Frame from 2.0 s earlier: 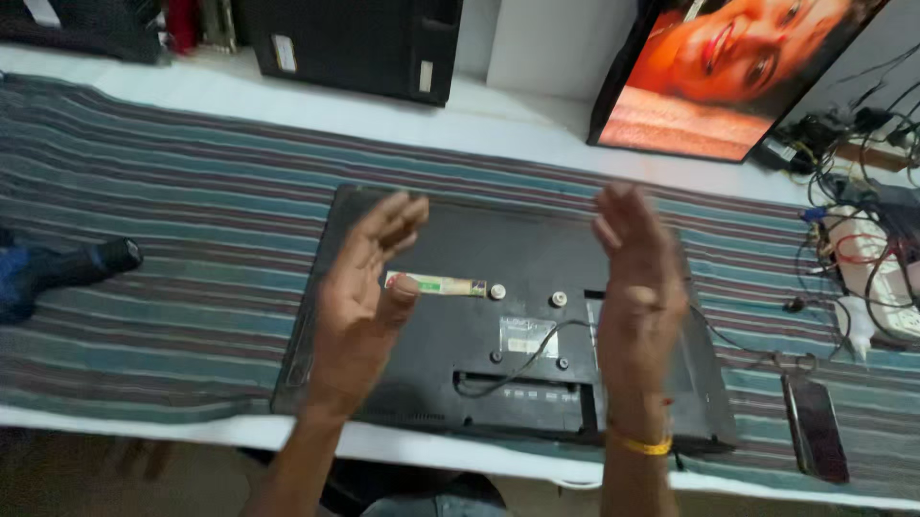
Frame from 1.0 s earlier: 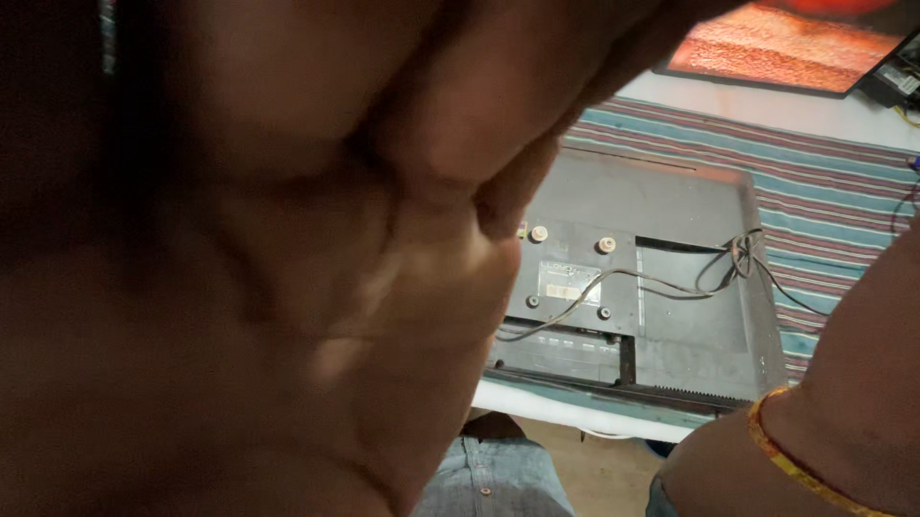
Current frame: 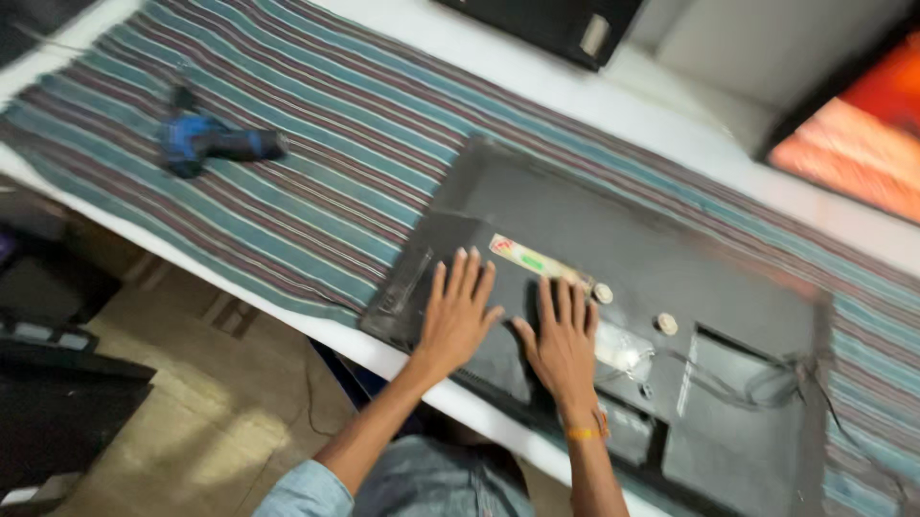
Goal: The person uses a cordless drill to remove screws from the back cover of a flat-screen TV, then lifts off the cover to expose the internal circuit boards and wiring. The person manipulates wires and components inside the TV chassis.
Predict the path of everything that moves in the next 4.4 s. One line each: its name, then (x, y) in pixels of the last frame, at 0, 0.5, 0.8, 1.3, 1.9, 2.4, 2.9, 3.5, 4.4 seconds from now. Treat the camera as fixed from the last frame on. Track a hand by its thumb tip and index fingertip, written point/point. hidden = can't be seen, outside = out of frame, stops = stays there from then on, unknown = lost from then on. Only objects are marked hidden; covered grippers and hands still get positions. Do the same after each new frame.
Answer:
blue and black cordless drill: (198, 139) (198, 139) (195, 135) (216, 170) (568, 346) (647, 324) (535, 256) (504, 206) (482, 186)
left hand: (501, 307)/(486, 261) (307, 167)/(276, 172) (271, 103)/(214, 158) (256, 147)/(246, 159) (511, 437)/(573, 416) (500, 375)/(517, 377) (478, 256)/(491, 251) (494, 271)/(480, 243) (506, 286)/(511, 278)
right hand: (514, 320)/(545, 278) (508, 353)/(534, 309) (535, 338)/(561, 295) (529, 361)/(555, 325) (623, 365)/(545, 362) (629, 351)/(610, 338) (534, 288)/(577, 296) (507, 237)/(540, 234) (497, 224)/(506, 213)

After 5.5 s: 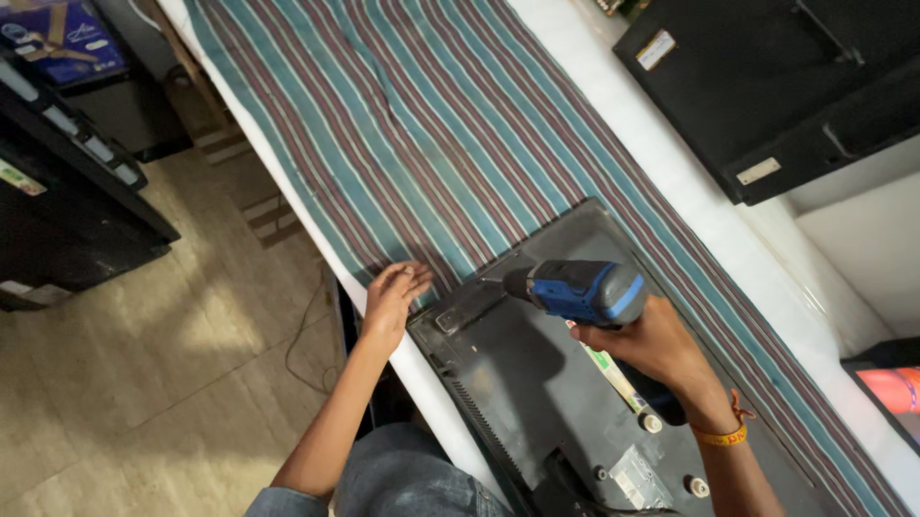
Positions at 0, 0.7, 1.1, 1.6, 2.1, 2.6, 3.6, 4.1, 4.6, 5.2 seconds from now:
blue and black cordless drill: (585, 296) (518, 314) (512, 317) (487, 295) (504, 320) outside outside outside outside outside
left hand: (411, 264)/(419, 260) (367, 294)/(382, 298) (372, 291)/(388, 293) (368, 289)/(385, 293) (376, 306)/(390, 309) (507, 356)/(512, 386) outside outside outside outside
right hand: (576, 334)/(585, 315) (518, 351)/(537, 329) (513, 356)/(533, 336) (497, 334)/(512, 294) (515, 368)/(516, 333) outside outside outside outside outside

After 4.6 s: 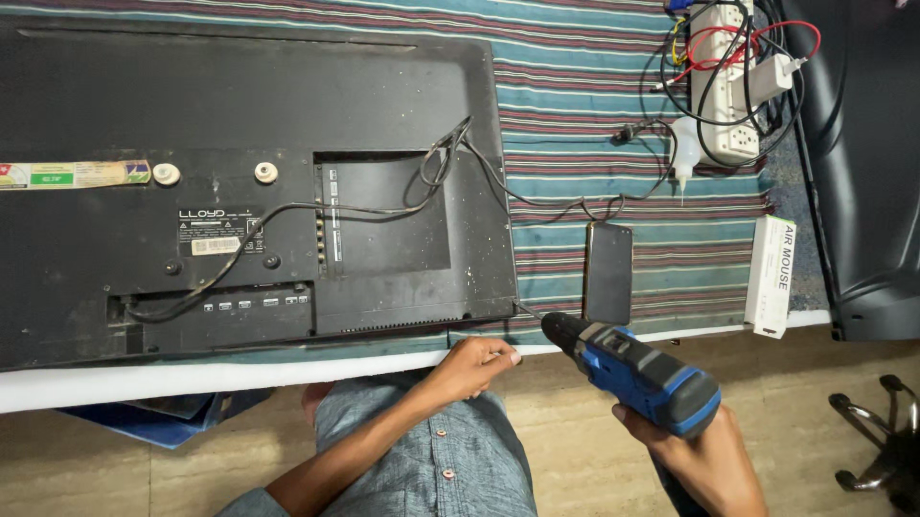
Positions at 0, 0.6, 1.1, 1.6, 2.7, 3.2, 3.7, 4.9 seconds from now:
blue and black cordless drill: (640, 376) (612, 300) (654, 328) (677, 301) (610, 175) (604, 147) (588, 93) (697, 313)
left hand: (516, 359)/(517, 365) (503, 354)/(512, 362) (498, 316)/(519, 330) (489, 223)/(503, 234) (520, 187)/(532, 165) (520, 178)/(531, 164) (536, 227)/(552, 226) (490, 243)/(508, 249)
right hand: (624, 415)/(631, 391) (623, 345)/(637, 313) (666, 382)/(681, 356) (662, 346)/(675, 310) (602, 211)/(616, 188) (607, 185)/(624, 161) (599, 132)/(611, 106) (673, 343)/(680, 299)

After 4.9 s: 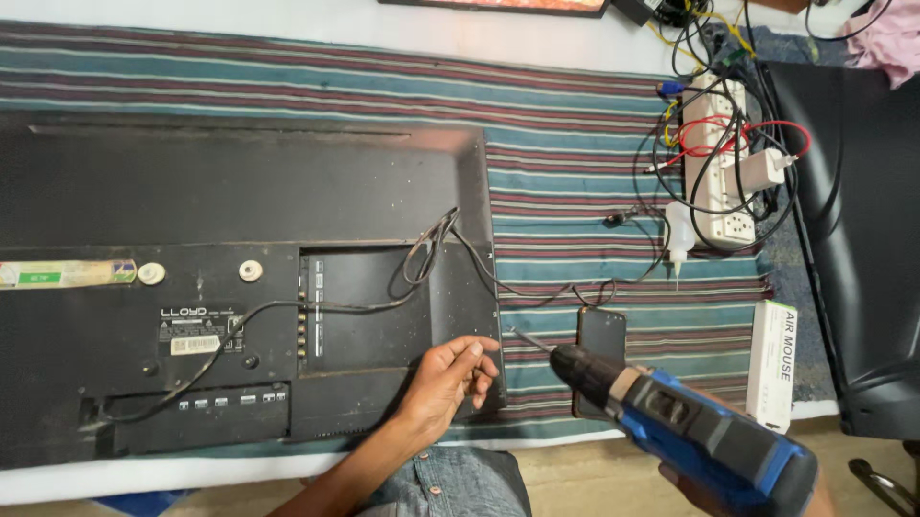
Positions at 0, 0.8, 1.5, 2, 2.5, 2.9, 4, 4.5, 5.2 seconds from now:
blue and black cordless drill: (693, 432) (612, 365) (577, 315) (586, 428) (449, 383) (382, 309) (308, 199) (491, 354) (432, 405)
left hand: (477, 347)/(496, 351) (475, 353)/(493, 355) (439, 378)/(459, 380) (337, 337)/(377, 347) (269, 330)/(289, 324) (277, 276)/(294, 269) (293, 323)/(312, 320) (253, 320)/(289, 331) (260, 384)/(294, 373)
right hand: (668, 466)/(675, 412) (609, 406)/(624, 374) (596, 363)/(603, 326) (565, 457)/(564, 399) (434, 436)/(442, 346) (358, 352)/(389, 327) (318, 257)/(321, 199) (510, 421)/(490, 336) (411, 466)/(430, 396)

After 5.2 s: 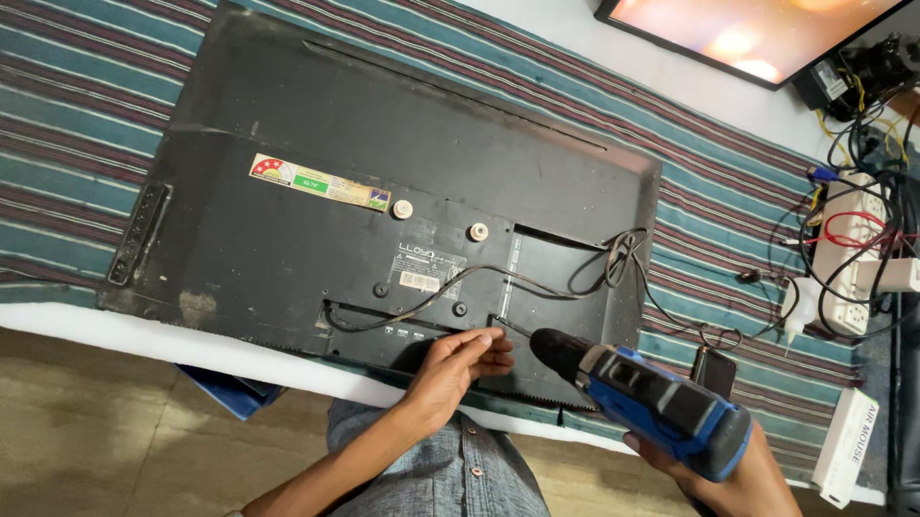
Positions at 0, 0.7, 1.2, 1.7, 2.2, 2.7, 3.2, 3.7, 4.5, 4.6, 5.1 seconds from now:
blue and black cordless drill: (654, 402) (657, 403) (616, 350) (666, 421) (642, 418) (624, 407) (601, 373) (633, 412) (548, 348) (542, 344) (501, 307)
left hand: (483, 338)/(504, 337) (486, 334)/(506, 332) (469, 348)/(487, 347) (457, 331)/(484, 339) (469, 352)/(484, 344) (463, 346)/(481, 337) (458, 346)/(474, 343) (433, 326)/(455, 339) (403, 321)/(419, 316) (400, 321)/(417, 315) (415, 333)/(434, 327)
right hand: (633, 446)/(644, 393) (639, 447)/(644, 376) (635, 391)/(602, 293) (670, 456)/(652, 352) (638, 464)/(637, 366) (631, 450)/(614, 347) (640, 437)/(591, 325) (646, 431)/(619, 351) (571, 400)/(545, 306) (578, 397)/(541, 303) (534, 349)/(474, 250)

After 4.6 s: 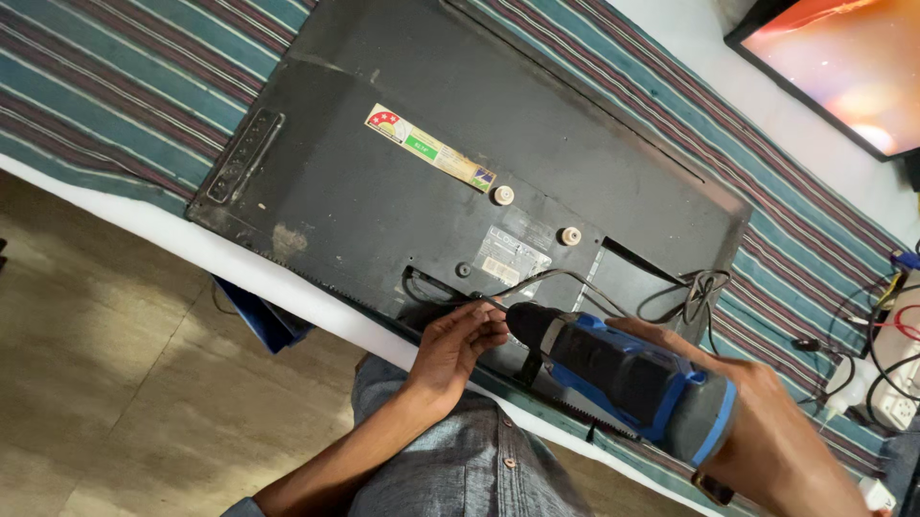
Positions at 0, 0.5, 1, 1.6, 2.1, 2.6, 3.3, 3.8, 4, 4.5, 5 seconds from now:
blue and black cordless drill: (625, 373) (610, 332) (670, 437) (643, 465) (608, 427) (563, 439) (454, 328) (438, 348) (449, 348) (527, 429) (514, 341)
left hand: (478, 311)/(495, 309) (486, 325)/(504, 324) (471, 320)/(492, 332) (456, 347)/(474, 355) (450, 381)/(468, 386) (402, 419)/(414, 405) (321, 318)/(337, 311) (345, 315)/(359, 311) (349, 322)/(362, 322) (371, 321)/(381, 352) (192, 140)/(210, 141)
right hand: (655, 436)/(631, 333) (639, 383)/(592, 268) (698, 457)/(669, 380) outside/(649, 411) (629, 477)/(608, 382) (591, 491)/(555, 388) (480, 377)/(477, 302) (458, 397)/(442, 295) (468, 403)/(461, 307) (534, 475)/(532, 382) (499, 396)/(522, 325)

